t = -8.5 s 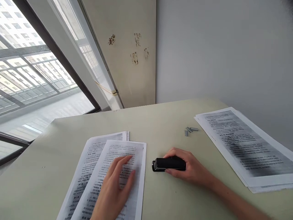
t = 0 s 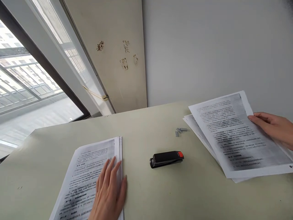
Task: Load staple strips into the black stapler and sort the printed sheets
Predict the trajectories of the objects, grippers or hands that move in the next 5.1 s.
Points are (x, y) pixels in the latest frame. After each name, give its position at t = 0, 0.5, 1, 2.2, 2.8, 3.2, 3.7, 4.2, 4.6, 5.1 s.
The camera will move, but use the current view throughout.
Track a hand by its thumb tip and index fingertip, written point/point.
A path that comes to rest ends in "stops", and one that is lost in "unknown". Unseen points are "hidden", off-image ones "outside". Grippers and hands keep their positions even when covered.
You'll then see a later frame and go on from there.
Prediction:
printed sheet set: (237, 136) (231, 145) (230, 145) (224, 144) stops
single staple strip: hidden hidden hidden hidden hidden hidden (146, 164) (146, 162) (148, 165) (151, 168)
left hand: (124, 180)/(122, 163) (122, 181)/(125, 166) (123, 181)/(126, 167) (150, 166)/(151, 160) (153, 167)/(152, 161) (154, 169)/(152, 159) (151, 166)/(151, 162) (154, 168)/(148, 153) (142, 150)/(159, 159) (144, 155)/(158, 164)
right hand: (246, 117)/(244, 121) (232, 126)/(235, 130) (228, 123)/(231, 120) (173, 164)/(171, 157) (178, 151)/(172, 155) (178, 152)/(172, 156) (177, 151)/(171, 156) (173, 155)/(173, 158) (167, 148)/(164, 147) (165, 145)/(162, 148)

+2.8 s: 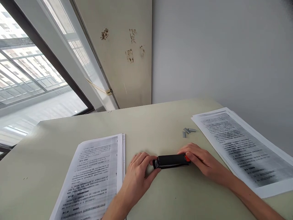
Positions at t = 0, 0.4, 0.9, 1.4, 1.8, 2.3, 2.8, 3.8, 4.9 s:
black stapler: (172, 161) (172, 161) (171, 161) (174, 159) (174, 164) (174, 165) (181, 152) (171, 160) (171, 160)
single staple strip: hidden hidden (150, 164) (151, 163) (154, 166) (157, 170) (153, 162) (144, 159) (195, 138)
left hand: (158, 168)/(157, 162) (158, 170)/(157, 160) (156, 168)/(156, 163) (159, 170)/(153, 153) (147, 150)/(165, 160) (149, 155)/(164, 166) (146, 156)/(156, 156) (135, 153)/(146, 146) (129, 159)/(130, 153)
right hand: (187, 154)/(179, 157) (187, 154)/(179, 158) (185, 153)/(178, 158) (180, 158)/(180, 161) (175, 150)/(170, 147) (173, 147)/(168, 149) (187, 146)/(179, 142) (176, 170)/(174, 151) (196, 139)/(198, 139)

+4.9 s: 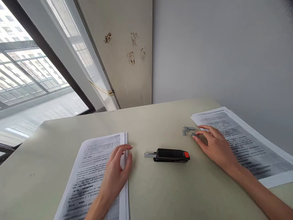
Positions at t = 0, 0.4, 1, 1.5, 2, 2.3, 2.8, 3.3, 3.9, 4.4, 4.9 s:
left hand: (132, 154)/(132, 149) (129, 159)/(127, 147) (128, 159)/(128, 147) (128, 158)/(128, 146) (128, 159)/(128, 147) stops
right hand: (195, 136)/(197, 136) (190, 144)/(190, 144) (185, 148)/(184, 153) (184, 147)/(185, 153) (184, 147)/(185, 153) (185, 147)/(185, 154) (184, 148)/(185, 154) (184, 148)/(185, 154) (185, 147)/(185, 153) (185, 147)/(185, 154) (190, 141)/(189, 136)

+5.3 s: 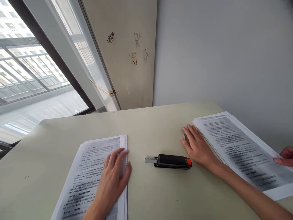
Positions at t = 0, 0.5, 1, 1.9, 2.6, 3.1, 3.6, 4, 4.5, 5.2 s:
pile of staple strips: (187, 136) hidden hidden (116, 128) stops
right hand: (182, 140)/(182, 129) (155, 127)/(150, 122) (121, 129)/(117, 126) (173, 129)/(166, 134) (173, 169)/(170, 160) (171, 168)/(169, 162) stops

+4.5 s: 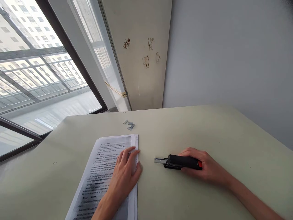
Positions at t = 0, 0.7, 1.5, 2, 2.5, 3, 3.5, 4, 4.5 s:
printed sheet with corner logo: hidden hidden (55, 166) (55, 166) (58, 165) (62, 165) (115, 172) (124, 181) (126, 184)
left hand: (137, 162)/(141, 153) (134, 162)/(139, 153) (133, 161)/(138, 153) (136, 163)/(142, 152) (146, 172)/(149, 161) (95, 157)/(79, 156) (116, 165)/(119, 155) (122, 171)/(121, 152) (123, 161)/(117, 144)

